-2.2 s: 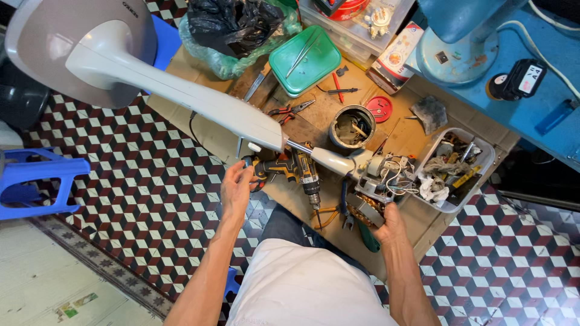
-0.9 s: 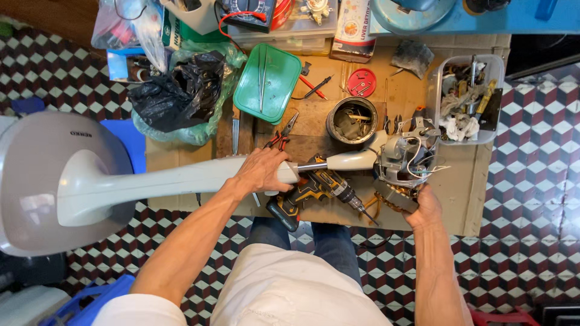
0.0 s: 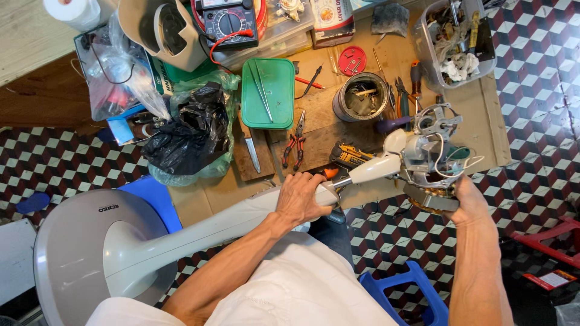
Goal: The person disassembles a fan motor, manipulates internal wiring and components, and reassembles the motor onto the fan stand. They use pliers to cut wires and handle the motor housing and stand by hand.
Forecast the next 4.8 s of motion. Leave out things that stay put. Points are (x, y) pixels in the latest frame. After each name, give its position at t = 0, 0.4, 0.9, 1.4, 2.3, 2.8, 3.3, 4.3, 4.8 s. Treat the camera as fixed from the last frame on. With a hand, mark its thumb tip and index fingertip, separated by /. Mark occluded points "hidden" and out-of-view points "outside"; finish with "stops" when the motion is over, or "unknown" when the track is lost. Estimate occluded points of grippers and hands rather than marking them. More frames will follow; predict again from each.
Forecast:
grey and white fan stand: (213, 231) (215, 231) (215, 232) (217, 229) (231, 219) (233, 217) (225, 216) (204, 224) (231, 225)
copper-wound motor stator: (430, 197) (428, 199) (434, 193) (442, 187) (422, 179) (421, 172) (412, 173) (399, 157) (410, 155)
metal motor housing with rotor shaft: (426, 168) (423, 167) (426, 161) (429, 157) (414, 149) (409, 143) (398, 143) (393, 130) (405, 125)
metal motor end cover with wires: (437, 122) (434, 124) (433, 123) (432, 126) (419, 111) (412, 111) (407, 114) (416, 105) (426, 93)
left hand: (328, 208)/(325, 181) (331, 209)/(326, 182) (383, 181)/(376, 159) (379, 184)/(370, 165) (377, 167)/(368, 150) (376, 167)/(367, 150) (362, 168)/(353, 146) (403, 155)/(379, 147) (414, 150)/(391, 136)
right hand: (449, 164)/(437, 161) (440, 168)/(432, 162) (445, 159)/(437, 156) (451, 153)/(444, 150) (430, 152)/(421, 152) (430, 146)/(424, 144) (416, 148)/(412, 149) (408, 134)/(403, 134) (457, 110)/(442, 116)

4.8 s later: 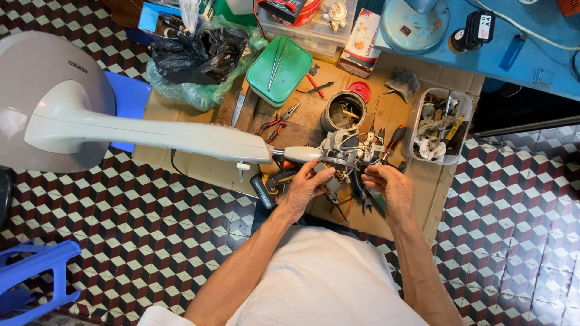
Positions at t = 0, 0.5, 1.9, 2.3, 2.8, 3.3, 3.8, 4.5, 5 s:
grey and white fan stand: (159, 134) (178, 142) (179, 135) (174, 139) (173, 139) (184, 139) (184, 145) (163, 131) (147, 111)
copper-wound motor stator: (328, 178) (332, 185) (330, 184) (330, 184) (332, 185) (330, 181) (328, 177) (324, 131) (342, 98)
metal motor housing with rotor shaft: (339, 156) (344, 162) (340, 157) (339, 159) (368, 162) (369, 164) (366, 176) (365, 192) (364, 172)
metal motor end cover with wires: (370, 149) (370, 149) (370, 149) (356, 151) (338, 153) (339, 154) (344, 161) (340, 151) (335, 139)
left hand: (329, 171)/(326, 160) (328, 173)/(330, 172) (330, 178)/(321, 169) (327, 181)/(322, 170) (321, 175)/(331, 176) (322, 167)/(330, 172) (328, 161)/(326, 168) (345, 107)/(331, 132) (368, 92)/(348, 101)
right hand: (380, 168)/(370, 168) (350, 171)/(358, 141) (349, 168)/(353, 147) (346, 163)/(347, 145) (375, 176)/(375, 165) (361, 180)/(373, 149) (361, 180)/(362, 158) (358, 181)/(354, 180) (358, 153)/(363, 169)

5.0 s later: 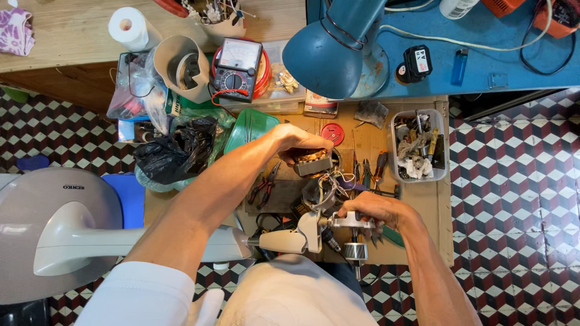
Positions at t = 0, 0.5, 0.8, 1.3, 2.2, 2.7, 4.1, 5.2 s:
grey and white fan stand: (136, 243) (155, 233) (159, 235) (157, 238) (133, 243) (127, 250) (126, 249) (127, 243)
copper-wound motor stator: (312, 161) (319, 164) (320, 169) (319, 171) (304, 169) (291, 171) (290, 168) (294, 164)
left hand: (333, 150)/(319, 161) (339, 147)/(328, 160) (338, 152)/(330, 167) (328, 166)/(323, 172) (297, 166)/(309, 168) (283, 166)/(298, 166) (283, 166)/(296, 161) (281, 166)/(298, 159)
right hand: (342, 210)/(353, 223) (347, 208)/(354, 221) (347, 209)/(355, 222) (347, 209)/(347, 220) (338, 207)/(343, 221) (335, 208)/(342, 228) (334, 210)/(338, 223) (334, 211)/(342, 220)

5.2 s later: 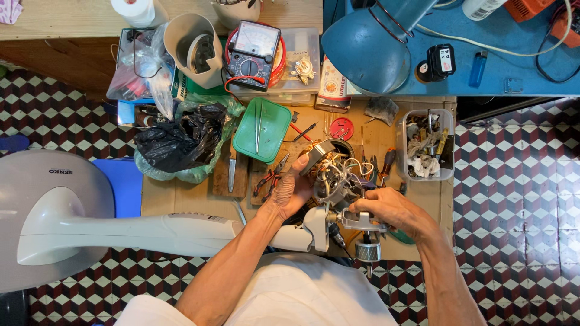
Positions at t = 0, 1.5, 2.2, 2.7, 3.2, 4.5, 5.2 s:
grey and white fan stand: (140, 232) (175, 207) (198, 194) (164, 205) (171, 212) (161, 233) (163, 236)
copper-wound motor stator: (314, 158) (342, 145) (340, 146) (336, 142) (335, 148) (318, 167) (311, 163)
metal motor housing with rotor shaft: (364, 226) (371, 203) (370, 205) (367, 202) (370, 212) (369, 231) (368, 224)
metal motor end cover with wires: (333, 185) (347, 169) (348, 170) (344, 166) (343, 176) (337, 192) (334, 184)
left hand: (303, 159)/(316, 153) (337, 142)/(340, 142) (334, 143)/(335, 143) (339, 140)/(333, 137) (329, 148)/(333, 149) (316, 165)/(329, 163) (315, 169)/(310, 156)
right hand: (354, 206)/(359, 216) (362, 185)/(371, 196) (364, 186)/(368, 197) (357, 184)/(362, 194) (362, 193)/(367, 204) (359, 215)/(365, 205) (361, 200)/(366, 216)

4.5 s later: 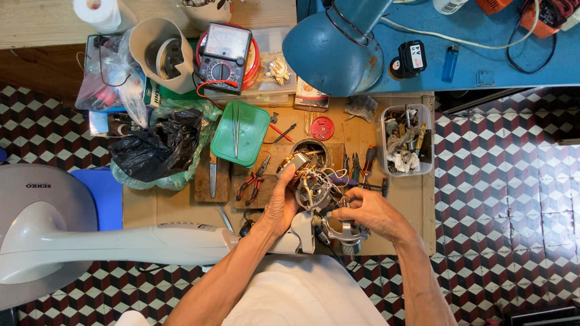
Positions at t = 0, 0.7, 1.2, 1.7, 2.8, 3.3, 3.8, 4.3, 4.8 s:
grey and white fan stand: (131, 245) (131, 242) (130, 241) (130, 238) (135, 218) (137, 219) (140, 221) (136, 225) (132, 225)
copper-wound motor stator: (294, 168) (285, 165) (294, 158) (287, 158) (265, 120) (274, 126) (271, 134) (270, 143) (269, 142)
metal motor housing with rotor shaft: (345, 230) (343, 220) (340, 212) (338, 206) (331, 163) (334, 162) (334, 166) (333, 169) (323, 156)
metal motor end cover with wires: (314, 192) (309, 185) (312, 187) (314, 183) (297, 135) (306, 137) (304, 142) stops
left hand: (290, 167)/(306, 163) (288, 172)/(284, 158) (313, 172)/(284, 147) (301, 171)/(281, 148) (270, 124)/(261, 112) (278, 132)/(273, 117) (251, 132)/(265, 123) (251, 124)/(271, 123) (249, 123)/(269, 126)
right hand: (335, 214)/(342, 203) (337, 199)/(344, 214) (337, 191)/(342, 213) (334, 186)/(343, 206) (324, 141)/(328, 149) (331, 149)/(333, 138) (332, 153)/(337, 138) (331, 155)/(336, 142) (315, 144)/(324, 133)

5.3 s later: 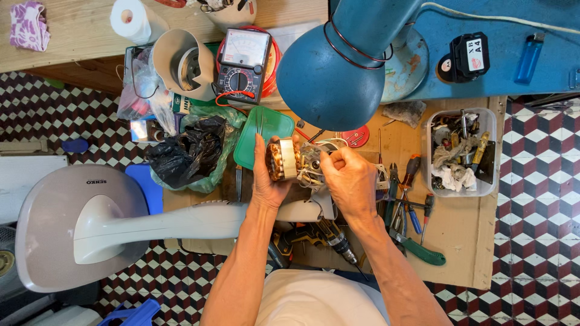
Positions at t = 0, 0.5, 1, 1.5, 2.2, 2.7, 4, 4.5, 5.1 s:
copper-wound motor stator: (283, 159) (279, 162) (281, 162) (283, 165) (281, 166) (286, 170) (295, 168) (294, 169) (291, 171)
metal motor end cover with wires: (314, 167) (312, 165) (313, 167) (320, 176) (318, 183) (322, 183) (330, 183) (328, 177) (330, 178)
left hand: (257, 136)/(275, 140) (256, 140)/(273, 146) (254, 138)/(272, 146) (259, 142)/(284, 146) (261, 146)/(283, 146) (260, 150)/(285, 147) (306, 176)/(297, 154) (309, 177)/(292, 152) (312, 183)/(288, 154)
right hand: (322, 155)/(330, 163) (321, 155)/(327, 165) (321, 157)/(325, 166) (372, 212)/(367, 207) (319, 214)/(324, 200) (321, 203)/(324, 195) (345, 212)/(345, 202) (332, 203)/(331, 192) (332, 198)/(326, 191)

